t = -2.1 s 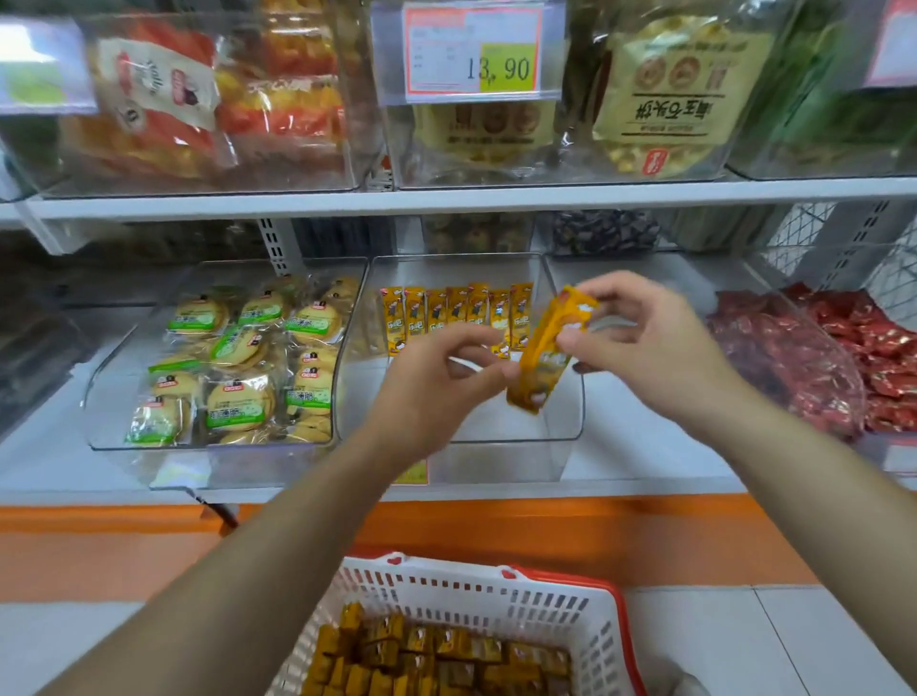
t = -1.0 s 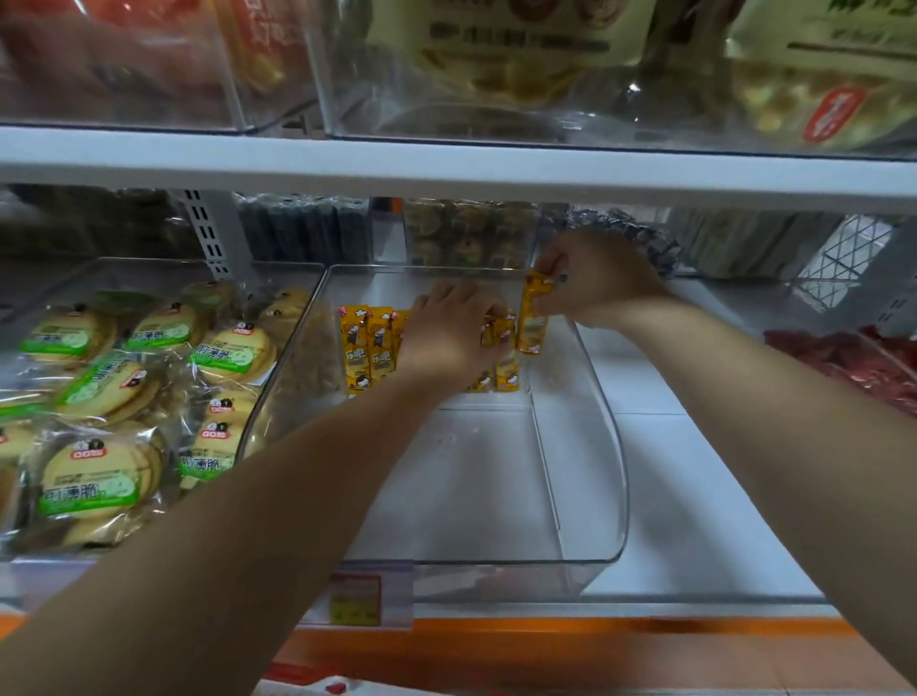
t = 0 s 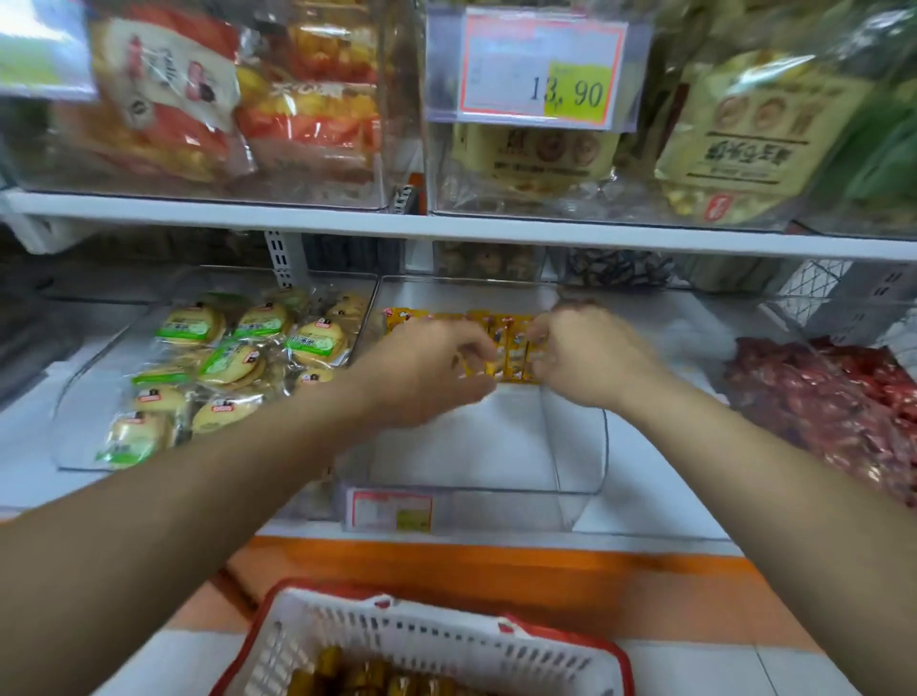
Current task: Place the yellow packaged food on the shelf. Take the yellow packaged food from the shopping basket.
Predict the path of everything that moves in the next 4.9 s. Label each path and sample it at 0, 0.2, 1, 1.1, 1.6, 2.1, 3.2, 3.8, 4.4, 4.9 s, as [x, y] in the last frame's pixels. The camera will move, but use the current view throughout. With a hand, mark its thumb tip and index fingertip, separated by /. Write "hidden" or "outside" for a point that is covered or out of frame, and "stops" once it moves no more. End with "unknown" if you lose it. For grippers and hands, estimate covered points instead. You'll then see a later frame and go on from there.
yellow snack packet: hidden hidden hidden hidden hidden hidden [475, 648] outside [434, 617] [456, 604]
yellow snack packet: hidden hidden hidden hidden hidden hidden outside [458, 620] [388, 556] [407, 552]
yellow snack packet: hidden hidden hidden hidden hidden hidden outside outside [389, 653] [384, 607]
yellow snack packet: hidden hidden hidden hidden hidden hidden [351, 640] [368, 663] [340, 584] [336, 597]
left hand: [491, 380]/[495, 361] [419, 580]/[422, 565] outside/[368, 656] outside/[363, 656] [403, 693]/[353, 659] [404, 681]/[348, 658] [394, 661]/[367, 601] [412, 637]/[411, 598] [383, 559]/[392, 560] [412, 640]/[402, 560]
right hand: [530, 364]/[526, 342] [489, 492]/[487, 471] outside/[483, 688] outside/[486, 685] [418, 686]/[466, 695] [419, 695]/[454, 686] outside/[451, 609] [451, 584]/[447, 585] [374, 610]/[376, 573] [405, 577]/[411, 534]

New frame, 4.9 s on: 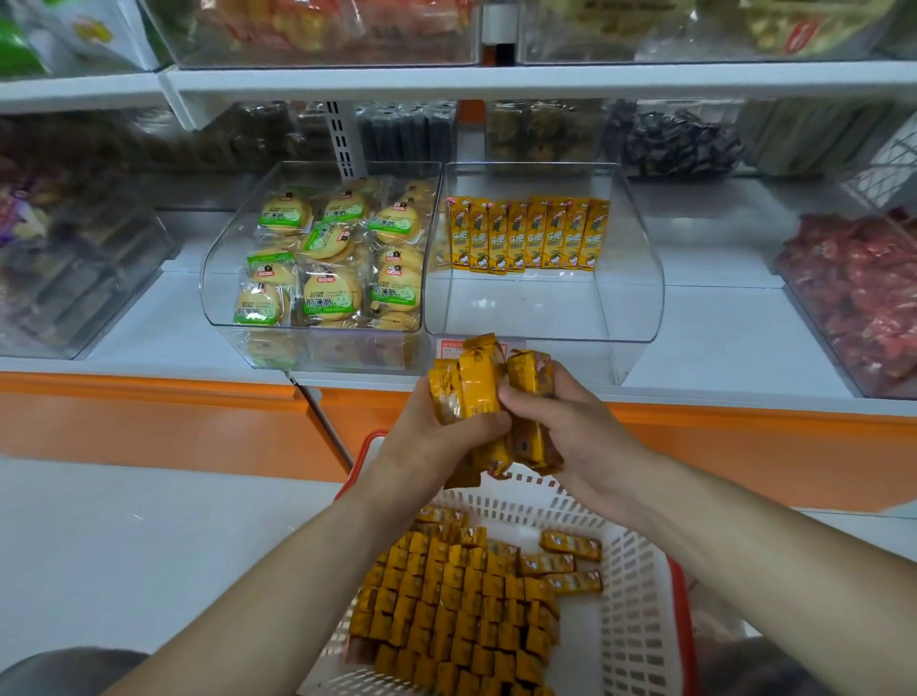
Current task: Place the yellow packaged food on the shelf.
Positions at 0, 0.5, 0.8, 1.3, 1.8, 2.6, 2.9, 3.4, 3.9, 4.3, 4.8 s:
yellow snack packet: [534, 409] [541, 403] [546, 399] [557, 396] [556, 394] [529, 392] [519, 396] [504, 401] [488, 403] [482, 380] [511, 273]
yellow snack packet: [494, 373] [504, 389] [506, 382] [521, 387] [518, 380] [487, 387] [475, 380] [463, 384] [447, 377] [421, 360] [369, 316]
yellow snack packet: [483, 402] [476, 396] [459, 389] [489, 388] [481, 381] [459, 383] [444, 387] [433, 396] [420, 389] [385, 374] [339, 320]
yellow snack packet: [447, 395] [436, 386] [419, 387] [454, 407] [432, 388] [441, 379] [425, 376] [415, 379] [406, 367] [367, 352] [318, 303]
left hand: [510, 412]/[490, 379] [494, 402]/[489, 387] [477, 393]/[457, 385] [475, 395]/[485, 369] [428, 368]/[440, 350] [451, 366]/[442, 356] [432, 355]/[445, 348] [429, 361]/[443, 365] [445, 374]/[440, 362] [423, 363]/[415, 346] [373, 312]/[356, 281]
right hand: [496, 386]/[495, 364] [497, 390]/[494, 384] [505, 379]/[495, 369] [487, 391]/[493, 373] [495, 393]/[490, 371] [490, 386]/[483, 365] [475, 380]/[483, 360] [466, 386]/[467, 369] [449, 378]/[452, 364] [469, 384]/[446, 371] [495, 277]/[519, 243]

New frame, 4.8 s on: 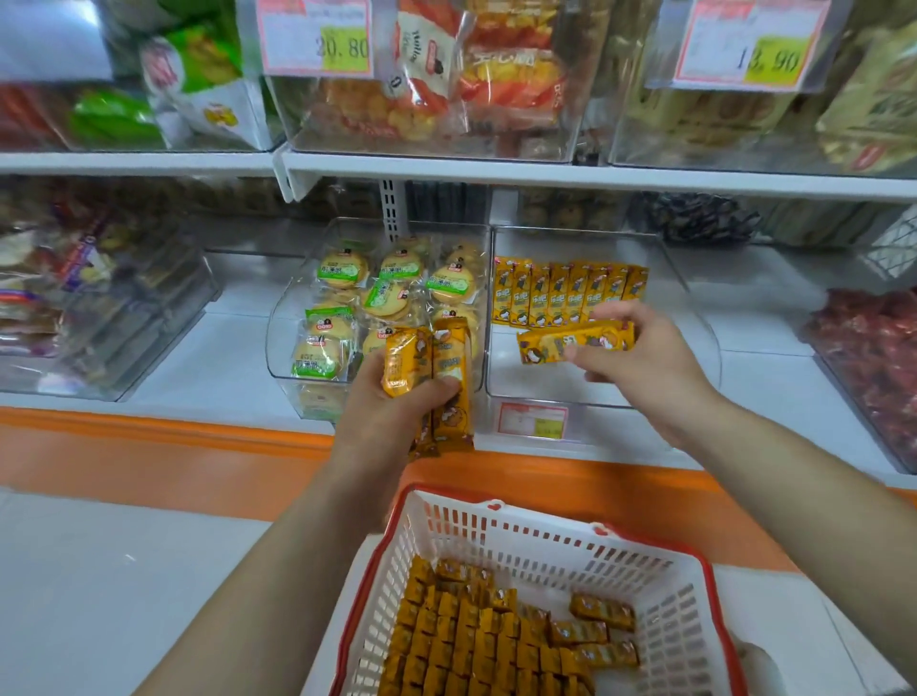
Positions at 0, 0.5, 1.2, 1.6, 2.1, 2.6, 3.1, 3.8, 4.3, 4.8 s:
yellow snack packet: [576, 342] [507, 297] [503, 303] stops
yellow snack packet: [451, 383] [440, 368] [481, 382] [553, 403] [509, 405] [546, 306] [522, 307] stops
yellow snack packet: [420, 385] [411, 361] [448, 378] [509, 403] [463, 392] [431, 370] [441, 363] [558, 421] [582, 413] [574, 424]
yellow snack packet: [401, 367] [394, 350] [428, 365] [481, 389] [434, 373] [393, 358] [402, 364] [516, 415] [506, 424] [480, 399]
left hand: [455, 379]/[436, 347] [444, 363]/[419, 327] [488, 382]/[472, 359] [549, 412]/[525, 390] [492, 380]/[478, 365] [437, 358]/[433, 348] [439, 349]/[435, 346] [556, 411]/[565, 412] [558, 415]/[546, 389] [528, 374]/[507, 372]
right hand: [563, 346]/[584, 313] [508, 292]/[516, 268] [517, 338]/[517, 323] [552, 376]/[554, 366] [499, 405]/[523, 387] [537, 304]/[553, 271] [520, 298]/[537, 276] [560, 379]/[558, 361] [608, 373]/[597, 362] [557, 421]/[542, 382]

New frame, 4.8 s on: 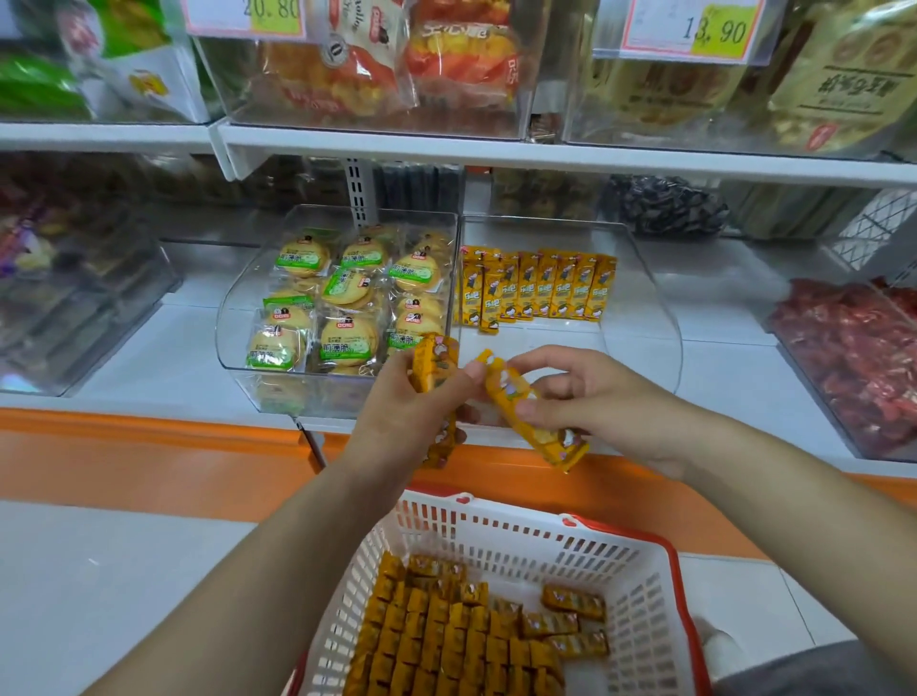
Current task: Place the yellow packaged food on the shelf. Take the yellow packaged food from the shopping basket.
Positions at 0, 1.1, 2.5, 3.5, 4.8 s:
yellow snack packet: [530, 412] [509, 300] stops
yellow snack packet: [434, 387] [420, 361] [561, 301] [532, 299] [532, 299]
left hand: [482, 361]/[465, 360] [433, 367]/[437, 329] [477, 372]/[441, 326] [488, 382]/[479, 367] [468, 639]/[479, 573]
right hand: [513, 410]/[500, 370] [517, 284]/[533, 268] [562, 298]/[569, 270] [530, 353]/[536, 333] [497, 608]/[499, 604]

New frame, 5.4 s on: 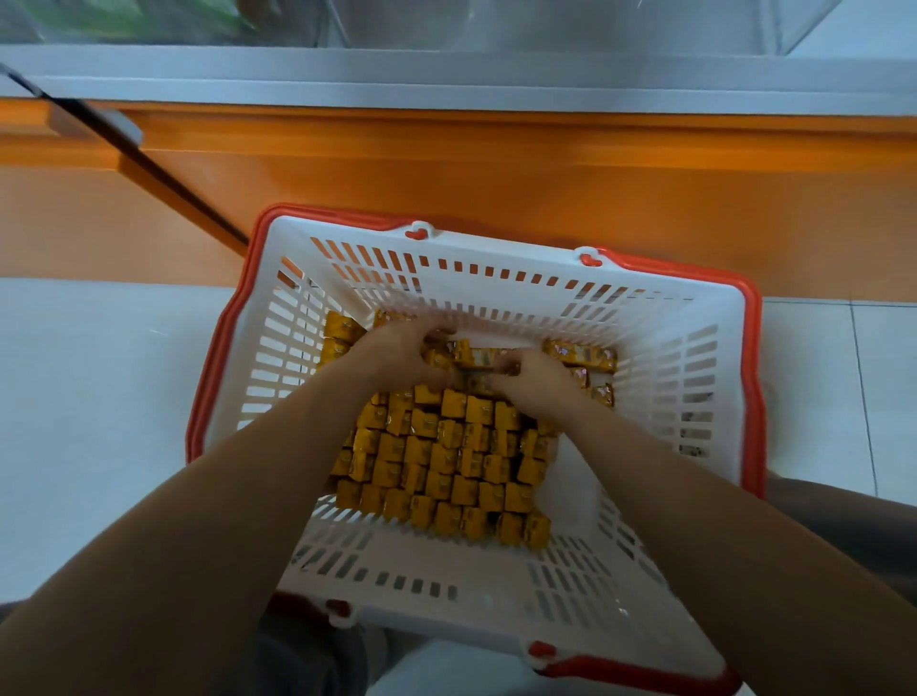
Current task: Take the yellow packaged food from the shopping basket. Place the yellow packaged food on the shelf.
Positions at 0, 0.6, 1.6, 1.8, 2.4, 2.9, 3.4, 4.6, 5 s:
yellow snack packet: [490, 360] [490, 358] [552, 245] hidden hidden hidden outside outside outside
yellow snack packet: hidden [486, 376] [500, 283] [478, 227] [351, 105] hidden hidden outside outside
yellow snack packet: hidden hidden [408, 333] [249, 314] [49, 75] hidden hidden hidden hidden
yellow snack packet: [444, 354] [445, 361] [455, 306] [343, 236] [112, 17] hidden hidden hidden hidden
left hand: [456, 380]/[451, 323] [445, 374]/[448, 319] [447, 223]/[441, 274] unknown
right hand: [485, 376]/[493, 381] [495, 352]/[488, 344] [559, 271]/[501, 248] unknown

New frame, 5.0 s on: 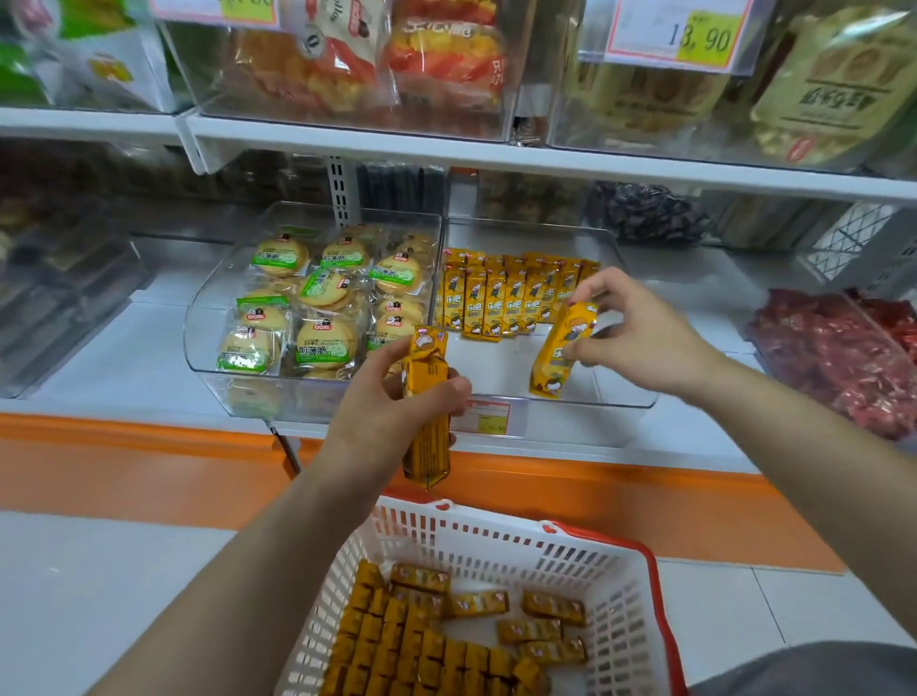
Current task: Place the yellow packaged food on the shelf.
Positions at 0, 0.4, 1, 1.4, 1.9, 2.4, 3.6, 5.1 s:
yellow snack packet: [562, 349] [564, 297] [553, 303] stops
yellow snack packet: [415, 413] [406, 394] [411, 388] [437, 416] [483, 412] [508, 406] [580, 301] hidden
yellow snack packet: [428, 406] [416, 388] [423, 383] [450, 410] [434, 400] [425, 376] [455, 363] [582, 301]
left hand: [466, 388]/[426, 336] [461, 360]/[407, 317] [459, 362]/[417, 322] [488, 381]/[444, 357] [480, 406]/[450, 369] [467, 387]/[447, 358] [472, 387]/[453, 354] [459, 361]/[419, 307]
right hand: [562, 353]/[572, 309] [564, 295]/[565, 264] [552, 282]/[556, 257] [456, 467]/[462, 418] [496, 433]/[483, 404] [518, 413]/[509, 368] [592, 285]/[587, 275] [591, 303]/[590, 275]

